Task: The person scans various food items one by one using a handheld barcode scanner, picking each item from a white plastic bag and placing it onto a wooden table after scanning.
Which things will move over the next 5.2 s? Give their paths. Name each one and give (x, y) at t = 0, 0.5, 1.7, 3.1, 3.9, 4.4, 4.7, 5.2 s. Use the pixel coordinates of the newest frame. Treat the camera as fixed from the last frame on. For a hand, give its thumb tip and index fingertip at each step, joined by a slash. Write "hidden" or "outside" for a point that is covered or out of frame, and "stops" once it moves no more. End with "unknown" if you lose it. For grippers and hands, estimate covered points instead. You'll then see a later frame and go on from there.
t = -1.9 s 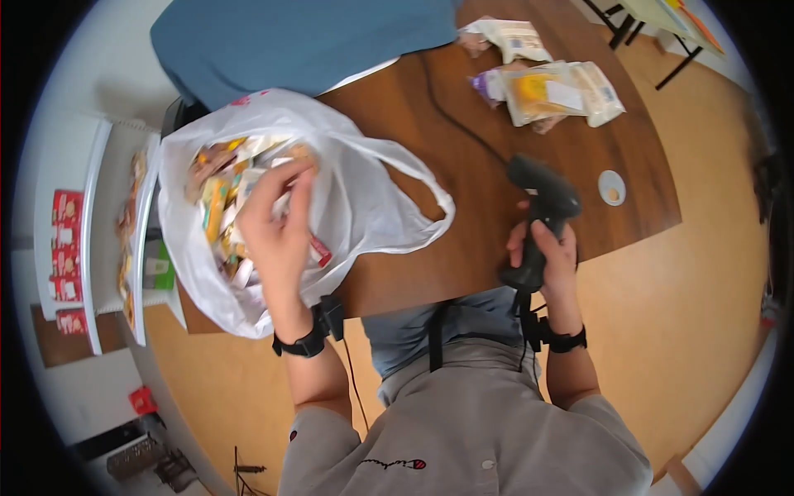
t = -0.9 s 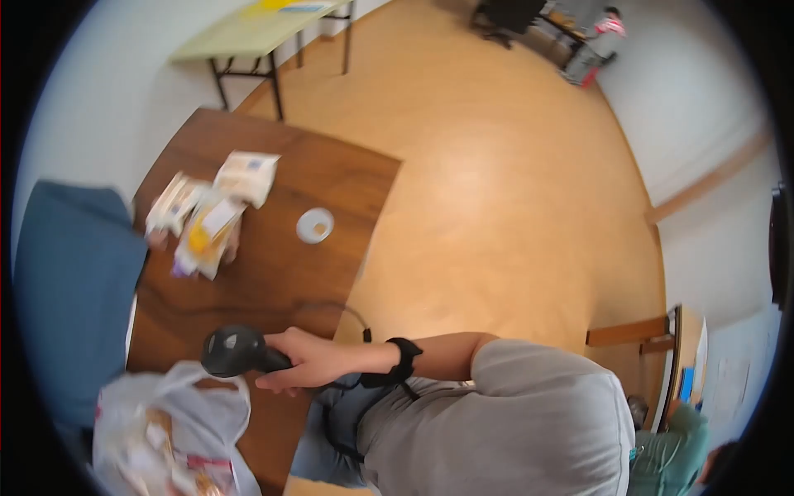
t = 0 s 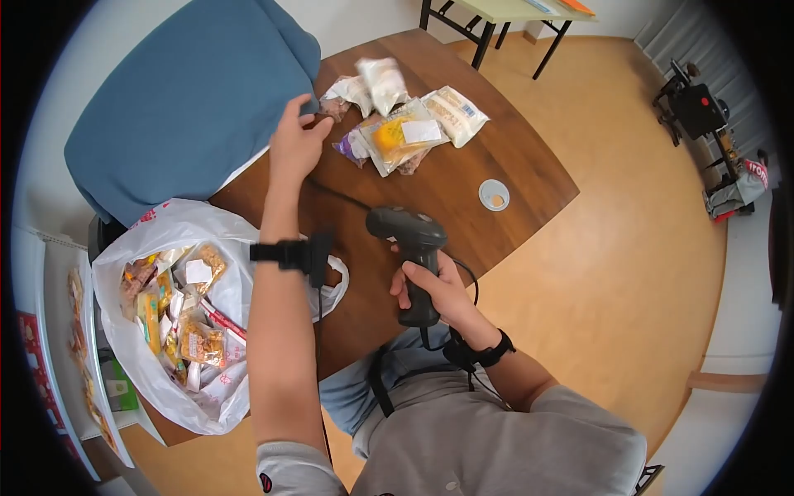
black handheld barcode scanner: (414, 254) (408, 255) (380, 275) (414, 259) (401, 263) (417, 257) stops
cream-white snack packet: (383, 83) (412, 77) stops
clear packet of brown snack with white label: (201, 268) (201, 268) (324, 230) (310, 138) stops
clear packet of orange crackers: (202, 342) (202, 342) (202, 342) (181, 332) (285, 224) (333, 122) stops
red stick sachet: (225, 321) (225, 321) (225, 321) (225, 321) (225, 321) (225, 321) (225, 321) (230, 305)
left hand: (326, 124)/(311, 102) (196, 308)/(188, 298) (313, 253)/(298, 227) (182, 340)/(175, 324) (269, 242)/(252, 228) (291, 239)/(287, 225) (220, 331)/(218, 334) (236, 333)/(223, 333)
right hand: (407, 264)/(395, 249) (407, 262)/(393, 247) (379, 310)/(379, 289) (408, 269)/(395, 256) (393, 288)/(386, 275) (409, 268)/(399, 258) stops

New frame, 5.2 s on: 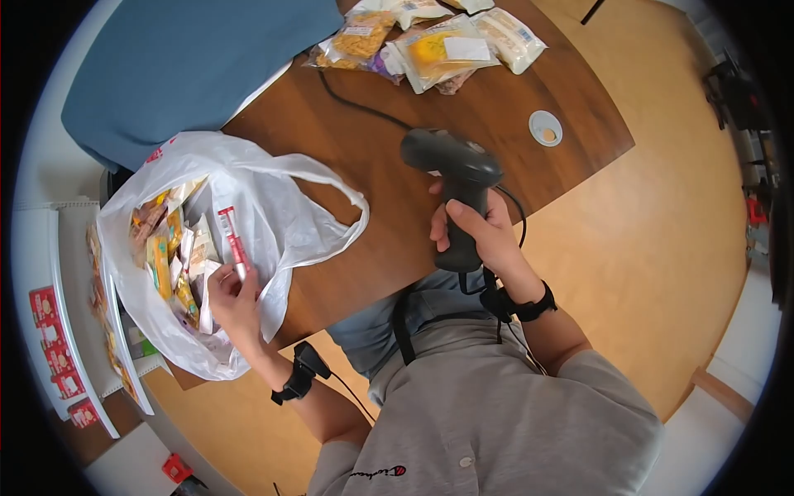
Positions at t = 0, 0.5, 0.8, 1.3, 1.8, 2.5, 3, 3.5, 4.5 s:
black handheld barcode scanner: (459, 186) (441, 192) (407, 202) (442, 190) (443, 186) (446, 192) (434, 194) (442, 192) (426, 202)
red stick sachet: (234, 243) (316, 193) (323, 198) (383, 45) (358, 92) stops
white stick sachet: (207, 295) (207, 295) (207, 295) (207, 295) (207, 295) (320, 186) (337, 84) (384, 73) (384, 73)
white stick sachet with red band: hidden hidden hidden (209, 292) (209, 292) (209, 292) (209, 292) (209, 292) (296, 205)
left hand: (248, 271)/(234, 271) (298, 212)/(291, 205) (303, 219)/(293, 215) (339, 65)/(308, 48) (211, 312)/(196, 300) (300, 215)/(288, 199) (307, 106)/(298, 86) (209, 273)/(204, 264) (274, 226)/(267, 220)
right hand: (449, 203)/(435, 191) (434, 216)/(423, 204) (407, 237)/(411, 220) (431, 208)/(420, 197) (432, 205)/(421, 193) (435, 214)/(423, 203) (428, 216)/(415, 203) (436, 211)/(421, 198) (416, 232)/(413, 220)

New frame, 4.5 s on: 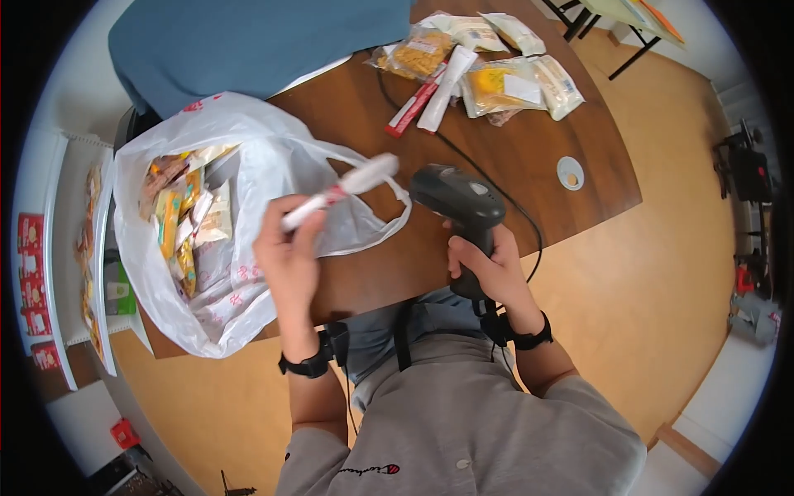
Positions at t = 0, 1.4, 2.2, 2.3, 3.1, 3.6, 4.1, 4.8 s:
black handheld barcode scanner: (465, 217) (479, 212) (498, 213) (497, 213) (491, 225) (496, 202) (505, 200) (506, 203)
white stick sachet with red band: (340, 192) (494, 56) stops
yellow-edged packet of brown cake: (167, 221) (163, 218) (177, 220) (238, 199) (347, 159) (360, 122) (458, 47) (458, 47)
left hand: (314, 208)/(306, 200) (161, 222)/(141, 215) (191, 247)/(160, 226) (245, 233)/(210, 201) (307, 173)/(351, 175) (328, 129)/(361, 125) (326, 117)/(332, 111) (167, 248)/(162, 233)
right hand: (452, 242)/(450, 231) (469, 228)/(458, 215) (488, 244)/(476, 225) (484, 248)/(476, 234) (477, 264)/(477, 233) (487, 225)/(480, 212) (497, 212)/(484, 205) (498, 215)/(485, 206)

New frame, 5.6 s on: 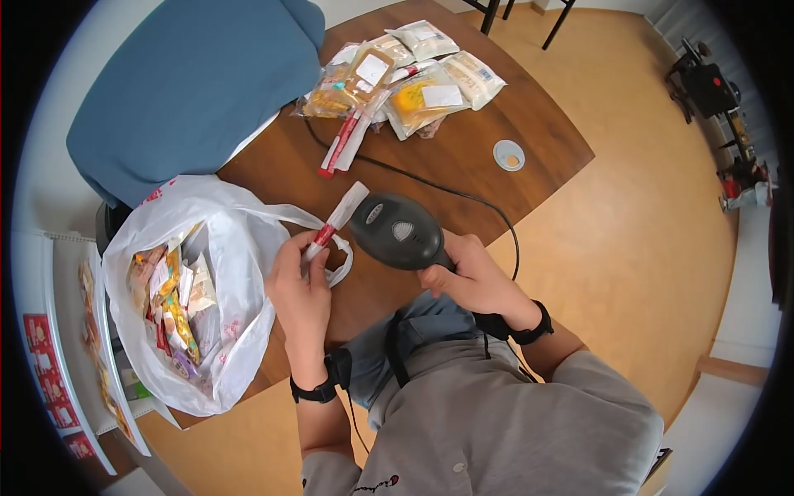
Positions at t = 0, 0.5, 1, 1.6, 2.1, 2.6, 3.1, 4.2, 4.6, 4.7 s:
black handheld barcode scanner: (403, 237) (453, 196) (449, 198) (450, 202) (384, 254) (440, 213) (437, 213) (434, 215) (395, 238) (397, 234)
white stick sachet with red band: (335, 222) (354, 71) hidden hidden hidden hidden hidden hidden hidden hidden
clear and purple packet of reddish snack: (184, 362) (184, 362) (184, 362) (161, 373) (316, 239) (348, 86) (412, 66) stops
white stick sachet with red band: hidden hidden hidden hidden hidden hidden hidden (218, 241) (338, 216) (332, 218)
left hand: (315, 250)/(308, 236) (350, 88)/(342, 70) (182, 303)/(170, 299) (175, 364)/(158, 357) (299, 252)/(284, 236) (316, 96)/(311, 89) (204, 272)/(200, 269) (223, 272)/(206, 266) (324, 238)/(316, 228) (318, 240)/(312, 231)
right hand: (417, 271)/(414, 252) (480, 195)/(435, 193) (487, 188)/(430, 195) (487, 190)/(432, 199) (412, 277)/(408, 278) (468, 203)/(421, 219) (469, 199)/(420, 216) (463, 204)/(417, 220) (415, 262)/(419, 269) (416, 257)/(419, 266)

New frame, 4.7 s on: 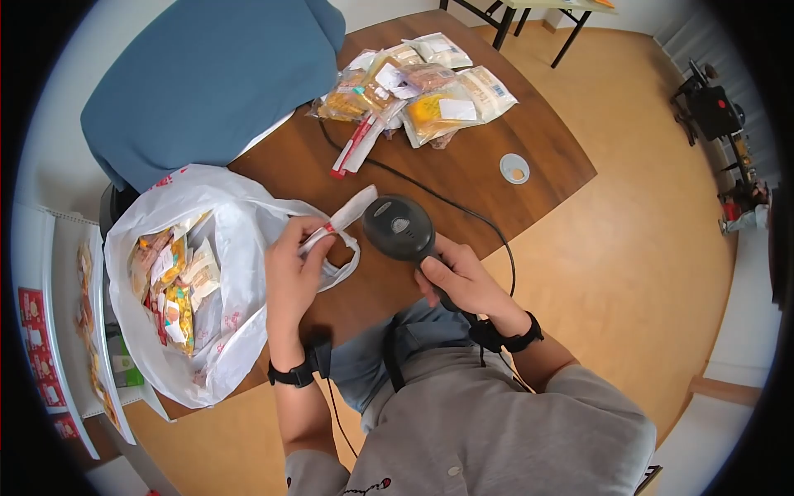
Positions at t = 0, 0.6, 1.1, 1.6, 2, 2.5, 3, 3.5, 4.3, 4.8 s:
black handheld barcode scanner: (404, 236) (429, 233) (427, 227) (432, 230) (435, 237) (466, 292) (448, 276) (470, 224) (455, 230) (437, 257)
white stick sachet with red band: (339, 219) (372, 108) (373, 175) stops
yellow and teal snack packet with white label: (177, 316) (177, 316) (177, 316) (183, 322) (255, 284) (359, 262) (373, 259) (326, 171) (370, 81) (370, 81)
cream-white snack packet: (201, 274) (201, 274) (201, 274) (201, 274) (201, 274) (201, 274) (201, 274) (201, 274) (201, 274) (215, 263)
left hand: (326, 238)/(321, 228) (321, 120)/(311, 104) (176, 341)/(161, 337) (196, 333)/(186, 331) (257, 308)/(233, 300) (332, 288)/(335, 288) (356, 298)/(350, 292) (316, 208)/(293, 202) (197, 297)/(178, 284) (212, 285)/(199, 277)
right hand: (422, 259)/(424, 269) (457, 226)/(416, 236) (459, 217)/(413, 231) (463, 220)/(417, 233) (461, 227)/(419, 237) (488, 313)/(453, 294) (471, 289)/(452, 293) (493, 220)/(453, 231) (477, 220)/(442, 228) (457, 255)/(428, 256)

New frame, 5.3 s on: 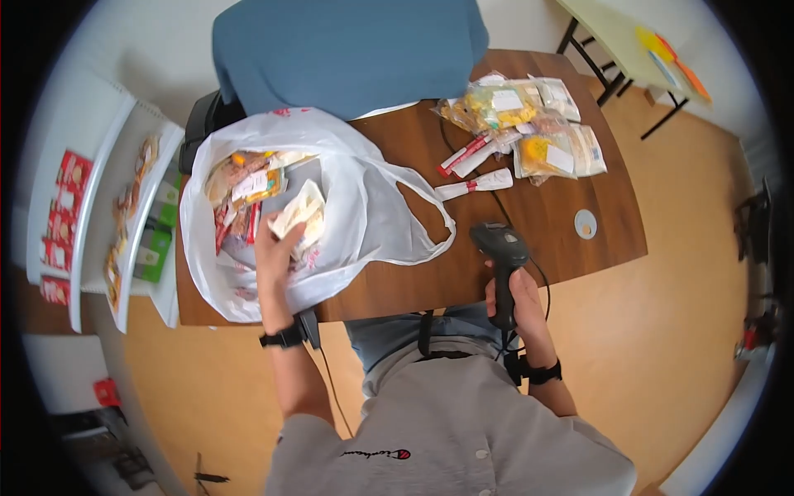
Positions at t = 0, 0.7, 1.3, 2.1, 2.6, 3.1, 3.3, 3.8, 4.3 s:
black handheld barcode scanner: (502, 264) (501, 263) (515, 253) (504, 249) (510, 248) (502, 254) (498, 261) (527, 255) (521, 255)
cream-white snack packet: (300, 216) (424, 229) (402, 123) stops
cream-white snack packet: hidden hidden (288, 159) (272, 160) (272, 180) (339, 228) (411, 223) (416, 169) (425, 138)
left hand: (303, 226)/(289, 214) (416, 234)/(401, 208) (298, 183)/(297, 178) (243, 141)/(224, 135) (263, 203)/(263, 178) (343, 246)/(306, 217) (402, 238)/(383, 216) (407, 188)/(384, 184) (307, 182)/(298, 180)
right hand: (518, 268)/(491, 263) (514, 286)/(494, 279) (532, 256)/(502, 253) (525, 254)/(493, 250) (529, 253)/(497, 249) (514, 262)/(491, 256) (509, 280)/(490, 269) (539, 263)/(513, 256) (540, 259)/(509, 255)

